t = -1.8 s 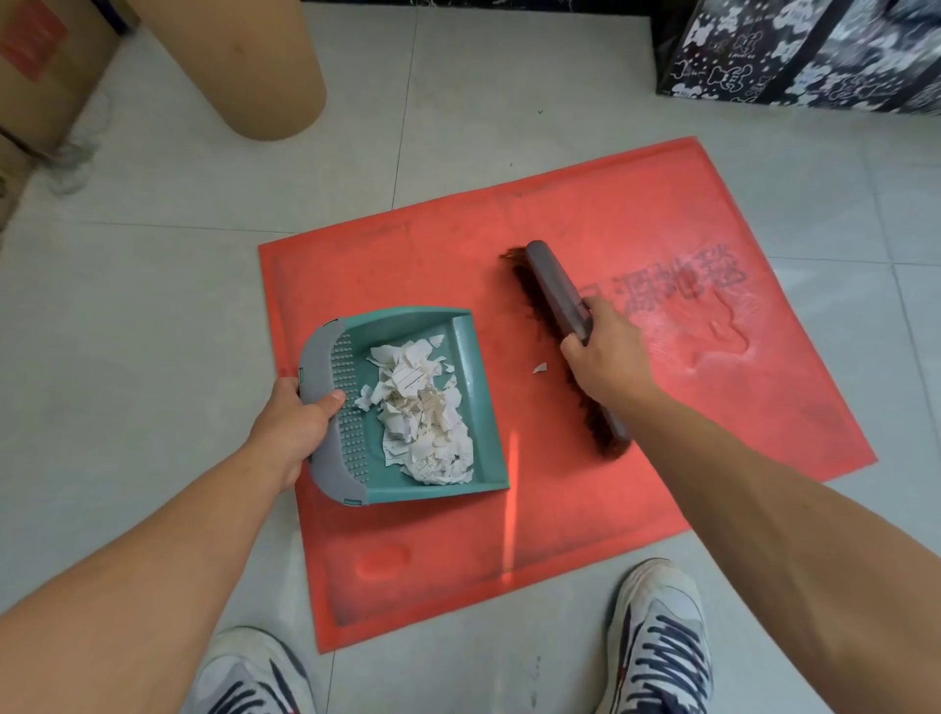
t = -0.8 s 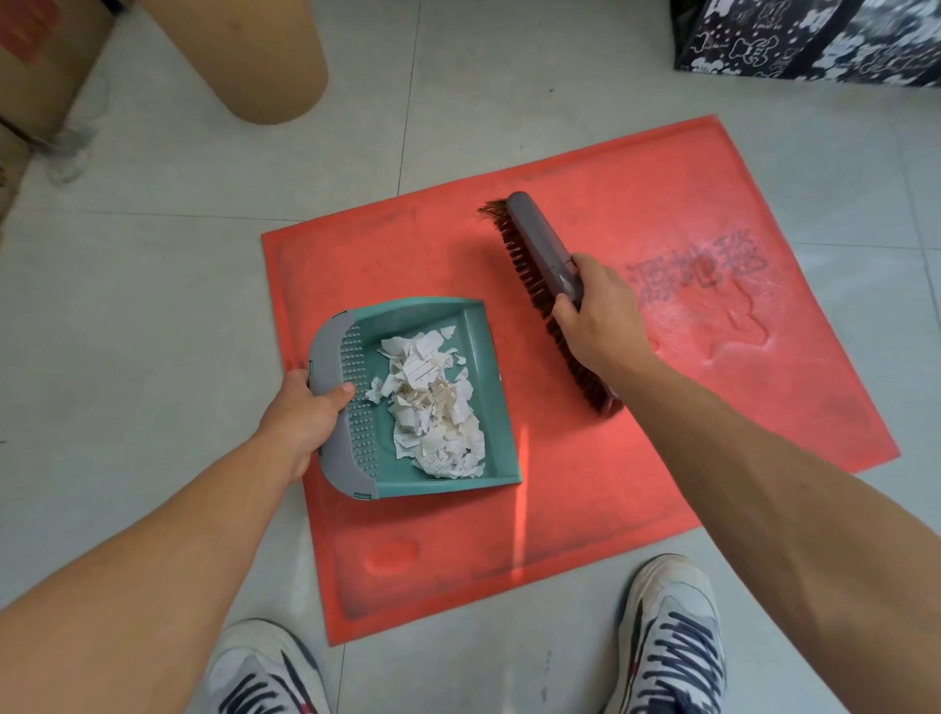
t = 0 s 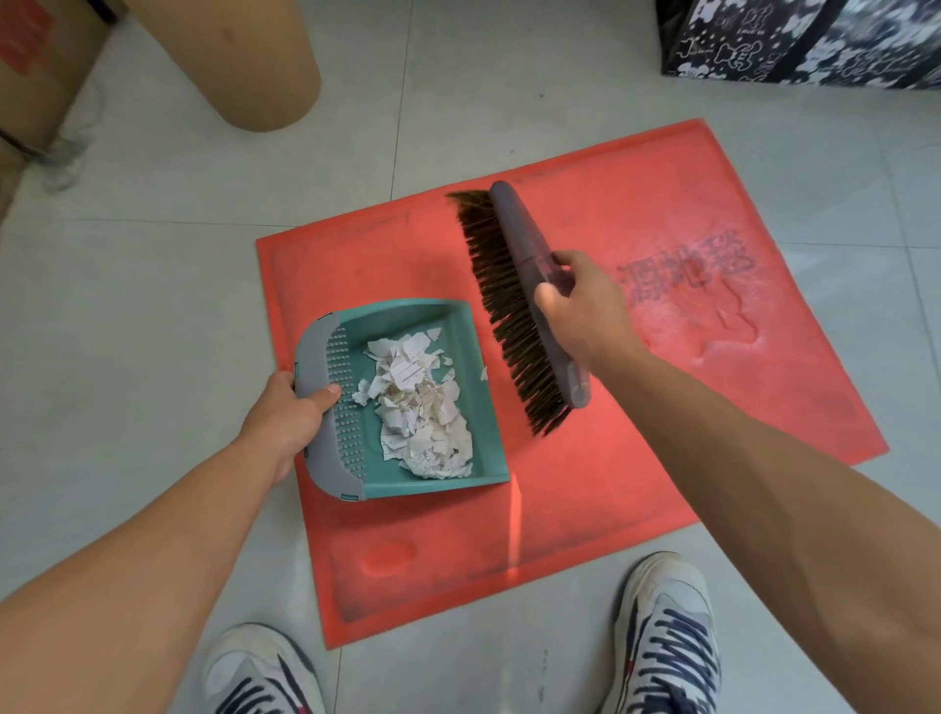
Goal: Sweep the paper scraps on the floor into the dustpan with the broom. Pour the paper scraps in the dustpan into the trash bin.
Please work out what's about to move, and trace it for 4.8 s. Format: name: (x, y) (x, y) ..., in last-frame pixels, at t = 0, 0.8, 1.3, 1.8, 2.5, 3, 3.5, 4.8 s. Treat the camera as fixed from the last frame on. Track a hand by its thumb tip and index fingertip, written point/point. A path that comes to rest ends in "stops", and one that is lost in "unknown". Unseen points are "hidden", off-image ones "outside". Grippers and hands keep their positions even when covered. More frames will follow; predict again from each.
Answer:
green and grey dustpan: (401, 399) (392, 400) (393, 403) (372, 372) outside hidden outside outside
brown bristle broom head: (525, 305) (505, 319) (479, 373) (500, 286) hidden hidden outside outside
pile of white paper scraps: (419, 405) (408, 407) (409, 409) (403, 376) (229, 222) (141, 69) (158, 56) (266, 43)
left hand: (340, 384)/(317, 379) (329, 386)/(307, 386) (328, 390)/(308, 389) (297, 387)/(290, 383) outside unknown
right hand: (547, 286)/(552, 251) (516, 306)/(520, 274) (474, 367)/(478, 343) (519, 252)/(523, 237) unknown

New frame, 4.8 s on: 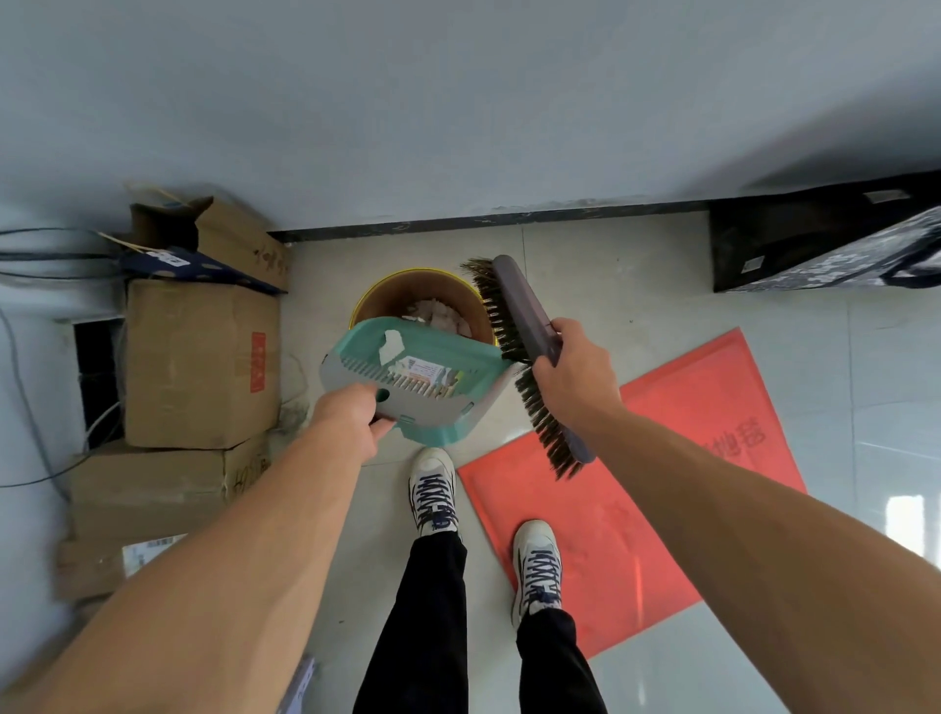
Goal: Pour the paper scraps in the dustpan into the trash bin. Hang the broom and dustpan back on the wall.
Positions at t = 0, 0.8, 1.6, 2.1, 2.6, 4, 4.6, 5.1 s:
green and grey dustpan: (416, 378) (409, 384) (449, 328) hidden hidden hidden hidden hidden
brown bristle broom head: (532, 364) (516, 367) (726, 247) hidden hidden hidden hidden hidden
left hand: (385, 395)/(377, 387) (372, 391)/(365, 383) (350, 258)/(341, 257) unknown
right hand: (546, 355)/(550, 327) (532, 357)/(538, 328) (758, 218)/(685, 213) unknown

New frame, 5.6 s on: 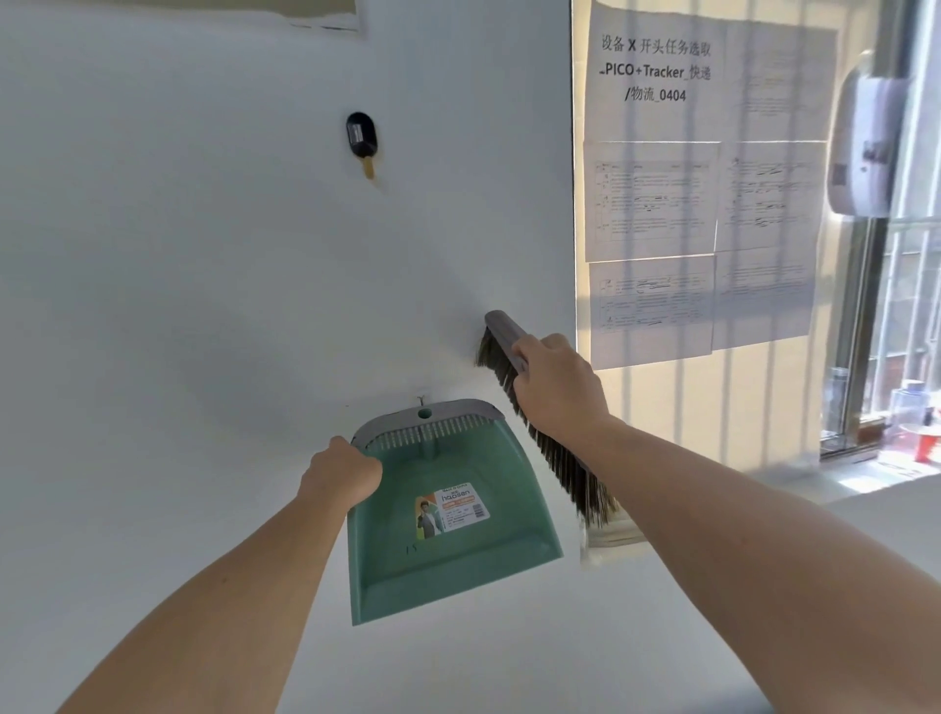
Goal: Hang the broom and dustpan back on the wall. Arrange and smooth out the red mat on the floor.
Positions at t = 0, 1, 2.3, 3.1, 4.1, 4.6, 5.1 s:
brown bristle broom head: (547, 418) (416, 328) (419, 359) (422, 358) (440, 413) hidden hidden
left hand: (363, 468)/(347, 454) (363, 314)/(368, 274) (369, 366)/(355, 344) (381, 356)/(361, 314) outside/(367, 633) outside outside
right hand: (525, 366)/(519, 344) (436, 304)/(409, 271) (468, 362)/(464, 315) (452, 358)/(459, 315) (514, 711)/(507, 603) outside outside

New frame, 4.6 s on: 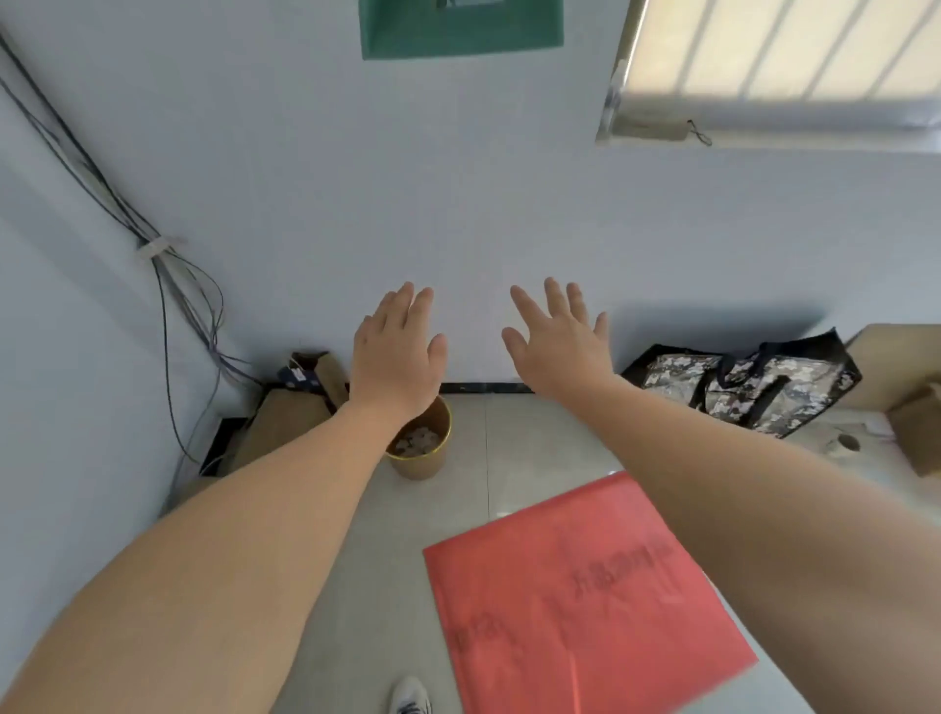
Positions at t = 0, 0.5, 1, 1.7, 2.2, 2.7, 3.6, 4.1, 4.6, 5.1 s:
red floor mat: (581, 611) (581, 611) (581, 611) (570, 615) (608, 658) (626, 666) (627, 659) stops
left hand: (435, 330)/(423, 288) (493, 535)/(474, 504) (473, 587)/(460, 564) (477, 602)/(460, 572) (510, 610)/(500, 580) (522, 606)/(517, 576) (523, 605)/(519, 575) (530, 603)/(521, 574) (531, 606)/(522, 575) (522, 594)/(518, 563)
right hand: (512, 325)/(518, 283) (530, 524)/(533, 496) (509, 567)/(512, 546) (495, 596)/(497, 564) (532, 628)/(542, 595) (545, 624)/(555, 591) (546, 619)/(558, 588) (548, 620)/(558, 587) (550, 619)/(559, 587) (545, 612)/(554, 585)

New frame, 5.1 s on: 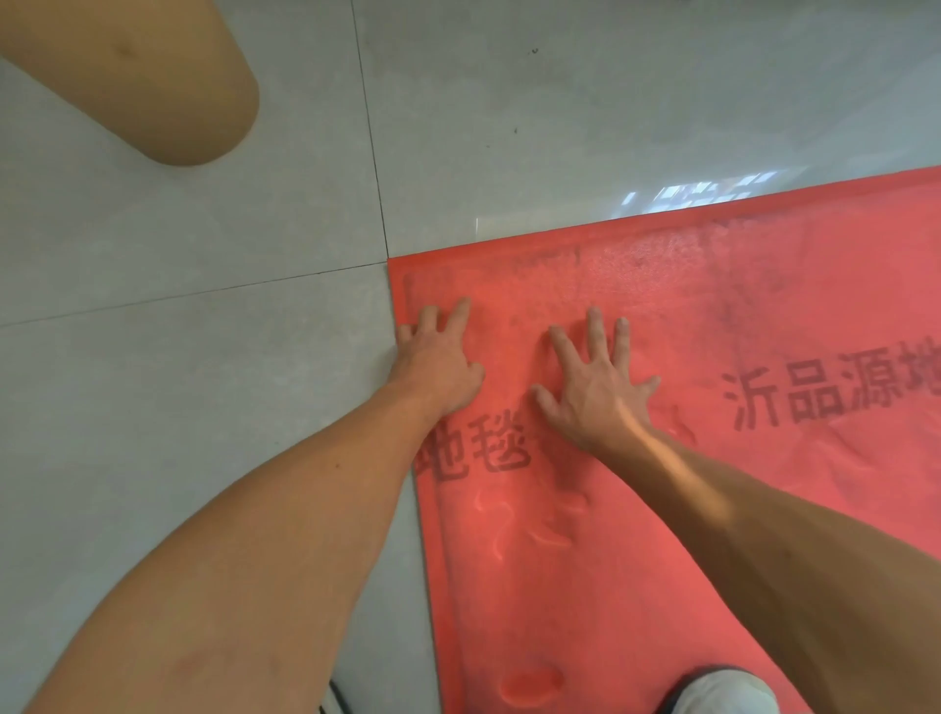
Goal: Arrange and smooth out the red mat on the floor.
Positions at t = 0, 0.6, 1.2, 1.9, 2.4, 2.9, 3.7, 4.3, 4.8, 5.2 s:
left hand: (476, 357)/(461, 293) (431, 324)/(413, 263) (443, 314)/(419, 265) (414, 307)/(415, 251) (596, 313)/(557, 233) (582, 298)/(556, 236) (736, 282)/(707, 216) (731, 283)/(706, 217) (728, 284)/(707, 217) (722, 285)/(707, 216)
right hand: (534, 386)/(553, 326) (441, 316)/(449, 253) (448, 302)/(458, 246) (597, 253)/(605, 221) (600, 254)/(603, 220) (766, 217)/(764, 194) (815, 204)/(818, 180) (902, 176)/(937, 166) (909, 174)/outside outside

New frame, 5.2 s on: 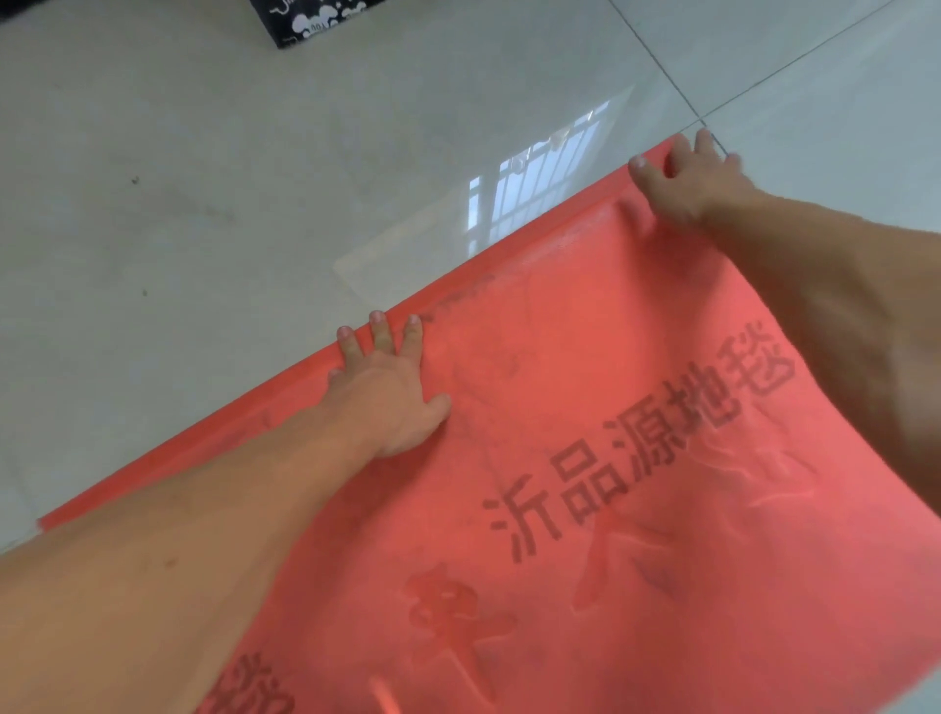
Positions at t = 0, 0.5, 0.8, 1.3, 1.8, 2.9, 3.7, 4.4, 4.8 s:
left hand: (446, 393)/(408, 310) (441, 393)/(411, 309) (436, 396)/(413, 309) (397, 515)/(370, 392) (264, 673)/(184, 566) (147, 670)/(96, 608) outside outside outside
right hand: (636, 158)/(680, 142) (593, 227)/(620, 182) (527, 351)/(556, 277) (490, 369)/(522, 288) (320, 651)/(308, 551) (207, 651)/(159, 583) (214, 645)/(163, 580) outside outside

